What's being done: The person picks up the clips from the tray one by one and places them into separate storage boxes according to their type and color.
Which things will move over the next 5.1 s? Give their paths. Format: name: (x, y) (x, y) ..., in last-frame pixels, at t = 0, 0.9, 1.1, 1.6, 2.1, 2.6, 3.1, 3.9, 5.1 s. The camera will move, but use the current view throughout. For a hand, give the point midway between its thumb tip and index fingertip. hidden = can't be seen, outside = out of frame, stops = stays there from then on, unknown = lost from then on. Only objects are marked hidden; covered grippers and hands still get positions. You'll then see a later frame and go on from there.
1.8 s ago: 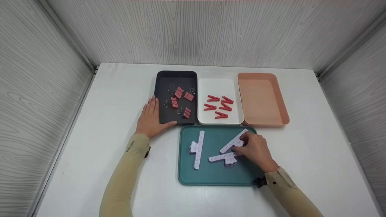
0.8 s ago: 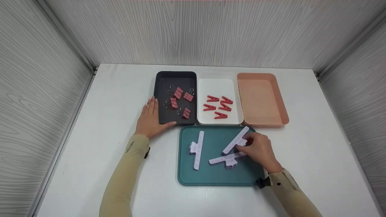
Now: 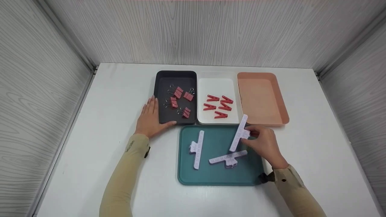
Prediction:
long lavender clip: (240, 133) (253, 115) (256, 112) (260, 105) (259, 99) (251, 101) stops
right hand: (240, 131) (253, 113) (255, 110) (260, 102) (258, 97) (250, 99) (249, 95) (251, 99) (237, 132)

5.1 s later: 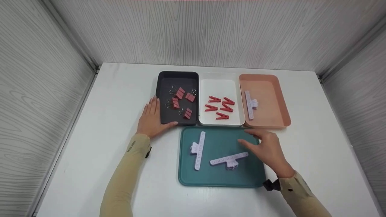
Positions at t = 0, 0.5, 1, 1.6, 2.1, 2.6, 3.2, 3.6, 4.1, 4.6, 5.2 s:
long lavender clip: (229, 159) (229, 159) (229, 159) (226, 151) (224, 150) (224, 150) (226, 151) (227, 151) (230, 146) (242, 134) (262, 118)
right hand: (239, 133) (234, 152) (228, 161) (226, 152) (225, 148) (224, 149) (226, 150) (227, 149) (230, 143) (242, 132) (262, 116)

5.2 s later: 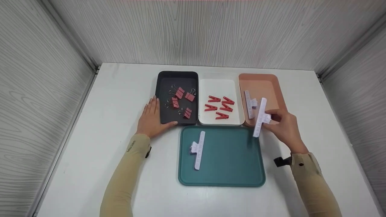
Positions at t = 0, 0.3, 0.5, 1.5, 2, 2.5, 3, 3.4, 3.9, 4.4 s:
long lavender clip: (261, 118) (268, 110) (270, 107) (263, 103) stops
right hand: (261, 115) (269, 108) (271, 105) (262, 99) (262, 94) (262, 90) (251, 96) (232, 109) (210, 129) (197, 142)

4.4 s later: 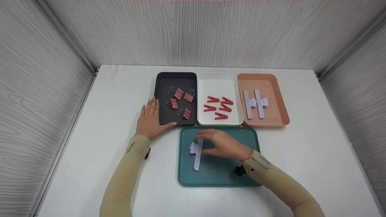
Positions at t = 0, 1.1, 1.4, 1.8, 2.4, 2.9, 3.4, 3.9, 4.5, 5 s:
long lavender clip: (198, 151) (201, 152) (203, 153) (211, 153) (211, 154) (212, 155) (214, 145) (216, 140) (223, 126) (230, 118)
right hand: (196, 143) (192, 149) (197, 147) (205, 146) (206, 146) (207, 148) (212, 141) (215, 135) (223, 122) (232, 115)

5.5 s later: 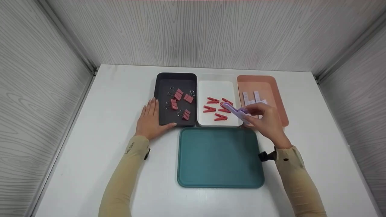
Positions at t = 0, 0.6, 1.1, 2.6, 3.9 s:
long lavender clip: (238, 113) (253, 101) (270, 92) (274, 104) (269, 106)
right hand: (241, 110) (258, 99) (274, 91) (278, 99) (262, 100)

